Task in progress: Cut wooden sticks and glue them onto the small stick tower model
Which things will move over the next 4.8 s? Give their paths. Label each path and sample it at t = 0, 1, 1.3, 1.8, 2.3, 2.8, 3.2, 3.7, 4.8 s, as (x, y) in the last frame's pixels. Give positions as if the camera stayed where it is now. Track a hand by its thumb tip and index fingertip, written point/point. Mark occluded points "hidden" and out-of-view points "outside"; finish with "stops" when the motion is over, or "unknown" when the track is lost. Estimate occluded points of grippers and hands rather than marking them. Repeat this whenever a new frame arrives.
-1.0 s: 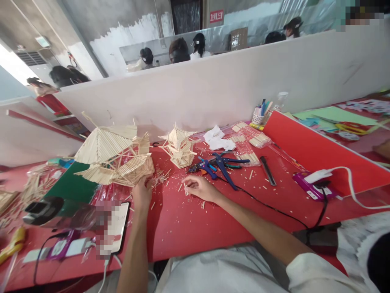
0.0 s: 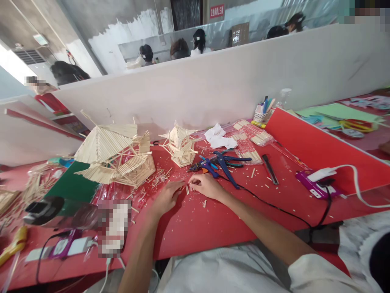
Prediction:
left hand: (179, 192)/(187, 184) (189, 195)/(189, 179) (189, 195)/(189, 178) (187, 197)/(188, 178) (187, 196)/(187, 178) (187, 195)/(188, 178) (184, 196)/(185, 179) stops
right hand: (190, 185)/(188, 186) (192, 190)/(185, 181) (193, 190)/(186, 183) (192, 190)/(188, 186) (192, 193)/(186, 187) (191, 192)/(184, 186) (190, 194)/(185, 187) (189, 195)/(185, 188) (196, 183)/(189, 178)

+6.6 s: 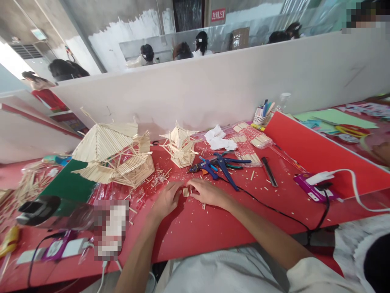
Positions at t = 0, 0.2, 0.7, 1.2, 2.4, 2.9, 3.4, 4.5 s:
left hand: (180, 192)/(186, 185) (185, 195)/(190, 189) (156, 180)/(159, 175) (170, 186)/(176, 182) (167, 171)/(170, 170) (177, 179)/(182, 176) (160, 184)/(166, 177) (98, 275)/(107, 259)
right hand: (191, 194)/(186, 189) (187, 195)/(188, 185) (194, 185)/(194, 184) (204, 207)/(206, 207) (199, 195)/(200, 196) (189, 182)/(184, 173) (184, 172)/(182, 173) (188, 171)/(184, 172)

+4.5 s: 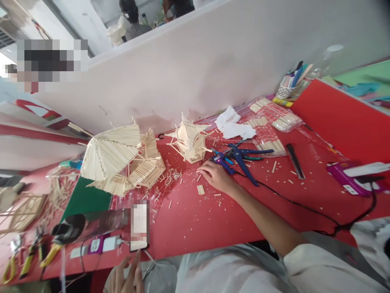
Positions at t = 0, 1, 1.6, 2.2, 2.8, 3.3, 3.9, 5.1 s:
left hand: (136, 266)/(139, 254) (138, 249)/(132, 234) (137, 222)/(136, 211) (134, 237)/(129, 224) (140, 235)/(131, 224) (126, 248)/(132, 230) (125, 248)/(128, 234) (127, 254)/(133, 235)
right hand: (201, 171)/(197, 172) (201, 176)/(196, 177) (202, 175)/(197, 176) (201, 176)/(197, 176) (201, 177)/(196, 178) stops

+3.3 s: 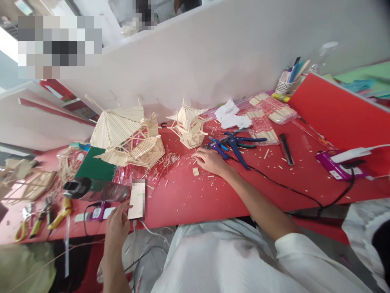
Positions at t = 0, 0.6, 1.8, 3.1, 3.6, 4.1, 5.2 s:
left hand: (124, 215)/(130, 201) (123, 214)/(127, 204) (124, 219)/(131, 205) (124, 222)/(130, 206) (129, 215)/(135, 201) (186, 168)/(188, 165) (186, 161)/(188, 162)

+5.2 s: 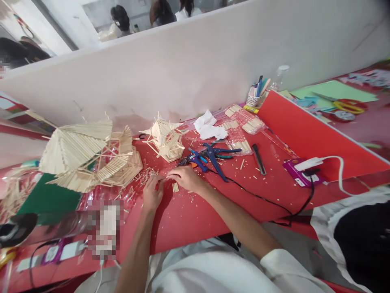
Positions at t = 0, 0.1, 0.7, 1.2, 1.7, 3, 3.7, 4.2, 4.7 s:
short wooden stick: hidden hidden hidden (169, 174) (176, 169) (170, 179) (170, 178) (174, 171) (174, 168)
left hand: (164, 180)/(166, 179) (163, 180)/(166, 180) (164, 180)/(167, 180) (160, 185)/(166, 183) (154, 179)/(153, 177) (168, 184)/(170, 185) (167, 184)/(169, 186) (151, 181)/(152, 177) (174, 190)/(174, 185)
right hand: (169, 176)/(165, 178) (168, 177)/(164, 179) (169, 176)/(165, 177) (169, 171)/(171, 175) (175, 168)/(173, 167) (165, 180)/(172, 180) (166, 180)/(171, 180) (170, 172)/(173, 169) (171, 172)/(174, 173)

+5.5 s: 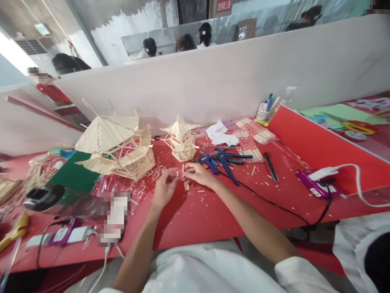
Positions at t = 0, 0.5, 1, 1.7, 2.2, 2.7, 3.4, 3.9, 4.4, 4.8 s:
short wooden stick: (183, 169) (181, 171) (181, 172) (183, 171) (184, 170) (179, 176) (179, 178) (178, 178) stops
right hand: (181, 175)/(183, 174) (180, 177)/(181, 175) (180, 176)/(182, 176) (180, 175)/(182, 174) (182, 172)/(184, 172) (179, 176)/(180, 178) (179, 177)/(179, 178) (179, 177)/(177, 177) (179, 177)/(177, 175) (210, 157)/(211, 149)

